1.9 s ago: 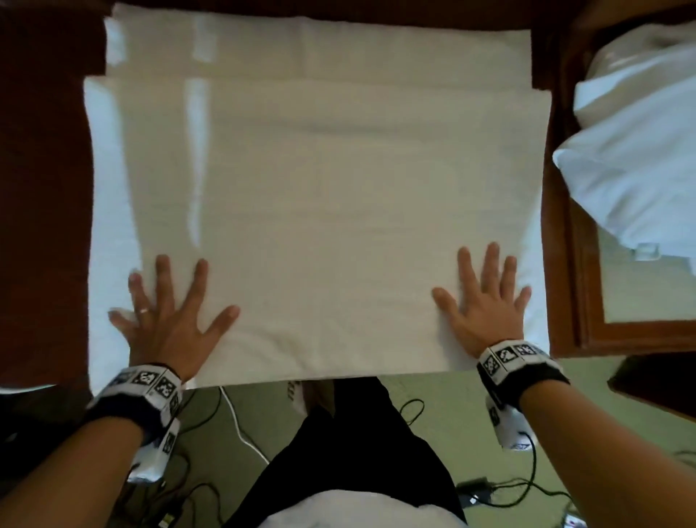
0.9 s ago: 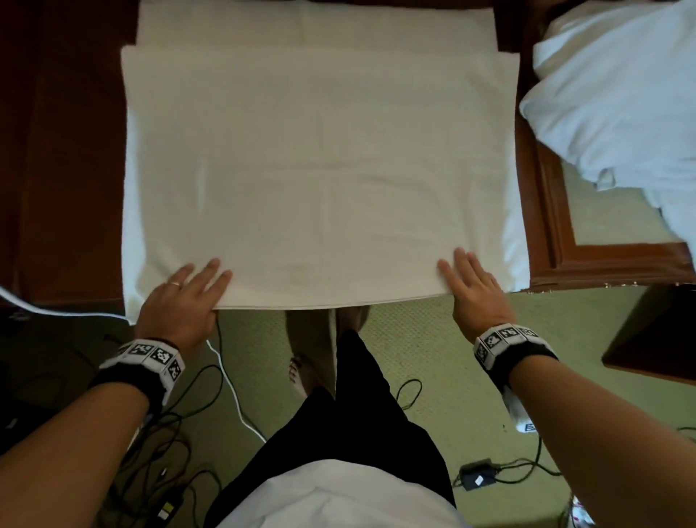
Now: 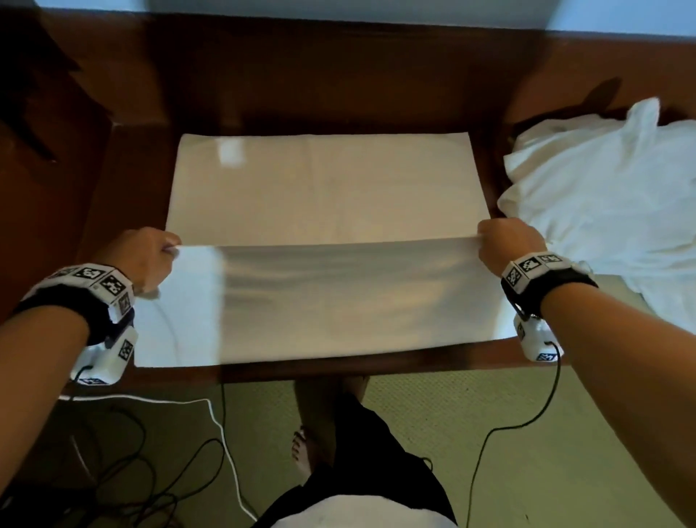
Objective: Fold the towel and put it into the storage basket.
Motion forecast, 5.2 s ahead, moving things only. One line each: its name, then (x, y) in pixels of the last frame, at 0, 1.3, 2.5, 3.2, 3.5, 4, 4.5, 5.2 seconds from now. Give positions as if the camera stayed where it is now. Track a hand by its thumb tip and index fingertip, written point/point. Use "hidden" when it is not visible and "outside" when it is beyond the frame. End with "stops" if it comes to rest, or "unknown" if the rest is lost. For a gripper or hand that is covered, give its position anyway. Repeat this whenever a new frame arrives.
white hotel towel with gold lettering: (326, 248) (317, 260) (324, 266) (328, 246) (329, 240) (325, 287) (323, 291) (329, 299)
left hand: (168, 252)/(172, 265) (296, 335)/(278, 298) (254, 211)/(245, 202) (240, 155)/(232, 148) (222, 160)/(206, 161) (223, 346)/(225, 325) (209, 357)/(229, 322) (243, 332)/(234, 303)
right hand: (494, 245)/(486, 247) (383, 302)/(385, 268) (405, 201)/(405, 193) (422, 156)/(427, 153) (444, 151)/(453, 153) (477, 340)/(471, 324) (496, 347)/(477, 312) (388, 340)/(386, 318)

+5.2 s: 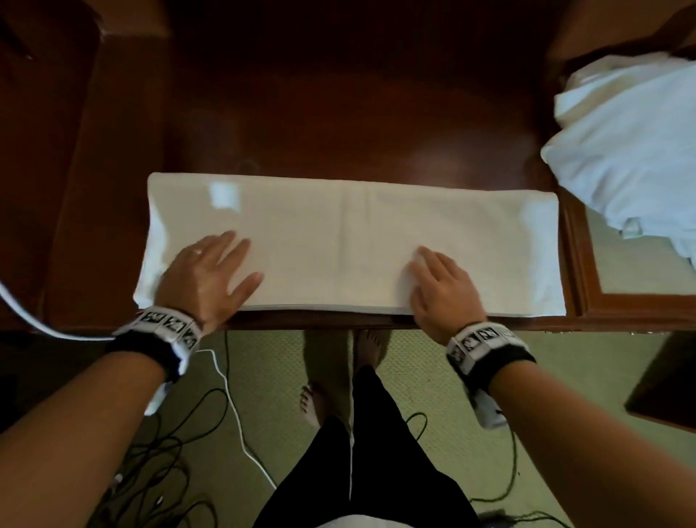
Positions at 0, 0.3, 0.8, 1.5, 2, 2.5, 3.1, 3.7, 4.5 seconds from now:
white hotel towel with gold lettering: (350, 246) (328, 247) (319, 251) (420, 169) (395, 189) (396, 199) (389, 210) (390, 218) (386, 223)
left hand: (257, 274)/(245, 244) (248, 270)/(223, 224) (327, 265)/(306, 224) (301, 256)/(286, 239) (276, 224)/(277, 203) (315, 251)/(319, 232) (345, 269)/(336, 254) (377, 184)/(381, 137) (348, 244)/(320, 232)
right hand: (415, 292)/(412, 270) (335, 270)/(345, 228) (525, 257)/(530, 239) (588, 34)/(606, 22) (388, 236)/(382, 218) (419, 286)/(410, 267) (415, 287)/(422, 293) (405, 186)/(420, 159) (417, 258)/(447, 266)

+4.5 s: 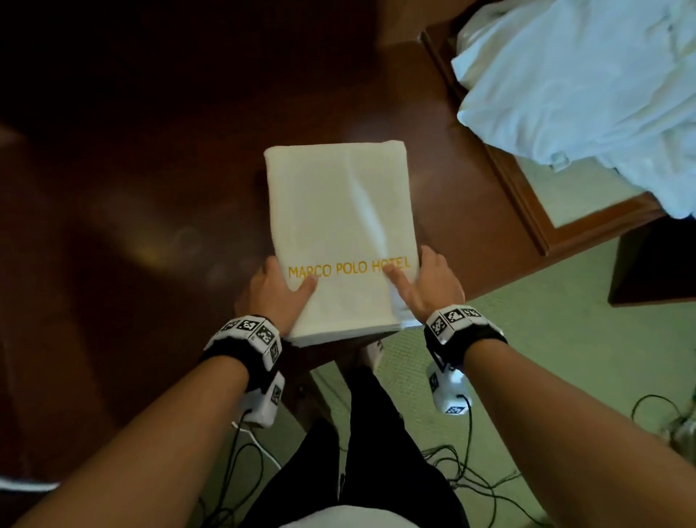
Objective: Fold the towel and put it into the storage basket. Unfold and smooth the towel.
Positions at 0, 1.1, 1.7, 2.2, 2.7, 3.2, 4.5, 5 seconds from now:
white hotel towel with gold lettering: (343, 240) outside outside outside outside outside outside outside
left hand: (315, 277)/(284, 274) outside outside outside outside outside outside outside
right hand: (384, 265)/(414, 258) outside outside outside outside outside outside outside

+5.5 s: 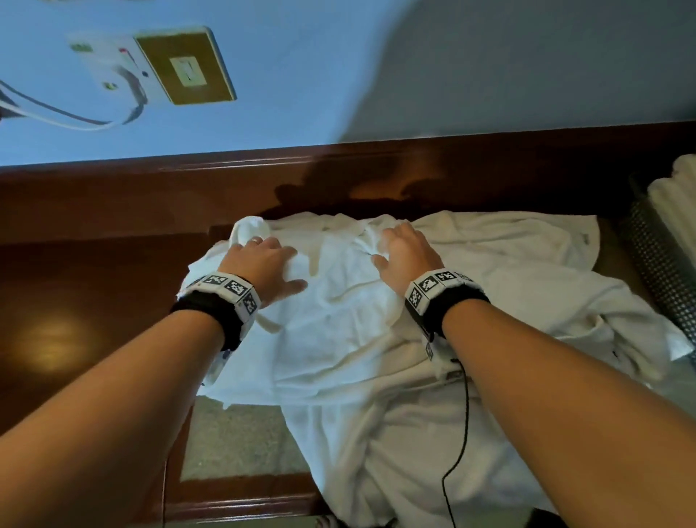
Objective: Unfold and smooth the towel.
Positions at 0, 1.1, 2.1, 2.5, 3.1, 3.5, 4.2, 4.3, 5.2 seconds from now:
white hotel towel with gold lettering: (332, 305) (238, 233) (169, 264) (170, 269) (174, 187) (171, 273) (126, 334) (108, 328) (147, 313)
left hand: (306, 282)/(296, 253) outside outside unknown
right hand: (375, 254)/(382, 236) outside outside outside outside unknown

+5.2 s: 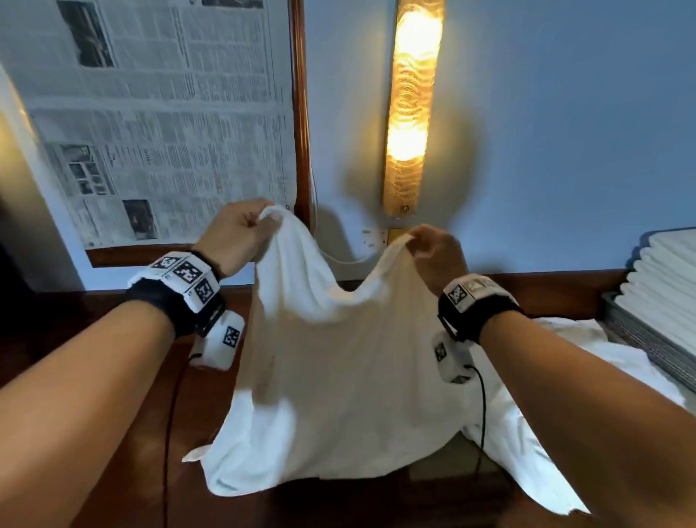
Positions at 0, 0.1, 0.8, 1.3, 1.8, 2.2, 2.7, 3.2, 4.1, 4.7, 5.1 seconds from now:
white hotel towel with gold lettering: (343, 376) (351, 372) (307, 386) outside outside outside outside outside outside outside outside
left hand: (280, 214)/(278, 231) (322, 205)/(334, 215) (256, 211)/(249, 258) (35, 247)/(81, 305) outside outside outside (165, 280)/(162, 302) outside/(48, 329) unknown
right hand: (409, 243)/(403, 241) (384, 211)/(381, 210) (392, 294)/(381, 292) (107, 310)/(143, 334) (205, 427)/(180, 443) outside (243, 440)/(240, 469) (214, 301)/(248, 320) (327, 251)/(314, 249) unknown

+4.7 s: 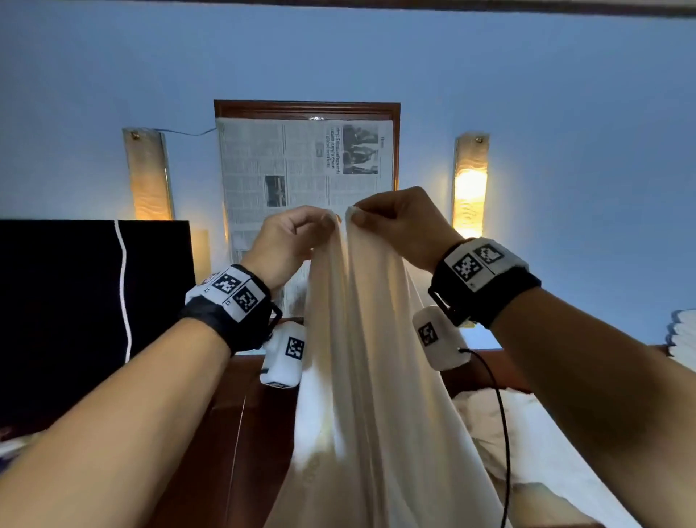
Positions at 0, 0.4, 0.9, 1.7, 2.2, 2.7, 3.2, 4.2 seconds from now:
white hotel towel with gold lettering: (364, 392) (346, 377) (339, 430) (402, 449) (379, 457) (383, 471) (333, 501) (327, 521)
left hand: (336, 220)/(343, 225) (341, 222)/(343, 224) (348, 275)/(354, 289) (377, 307)/(364, 327) (304, 312)/(306, 329) (373, 344)/(369, 362) (349, 350)/(347, 363) (373, 396)/(367, 409)
right hand: (352, 213)/(347, 217) (341, 207)/(338, 204) (350, 264)/(354, 268) (420, 399)/(417, 410) (481, 476)/(485, 480) (425, 433)/(427, 438) (370, 444)/(364, 452) (375, 405)/(373, 401)

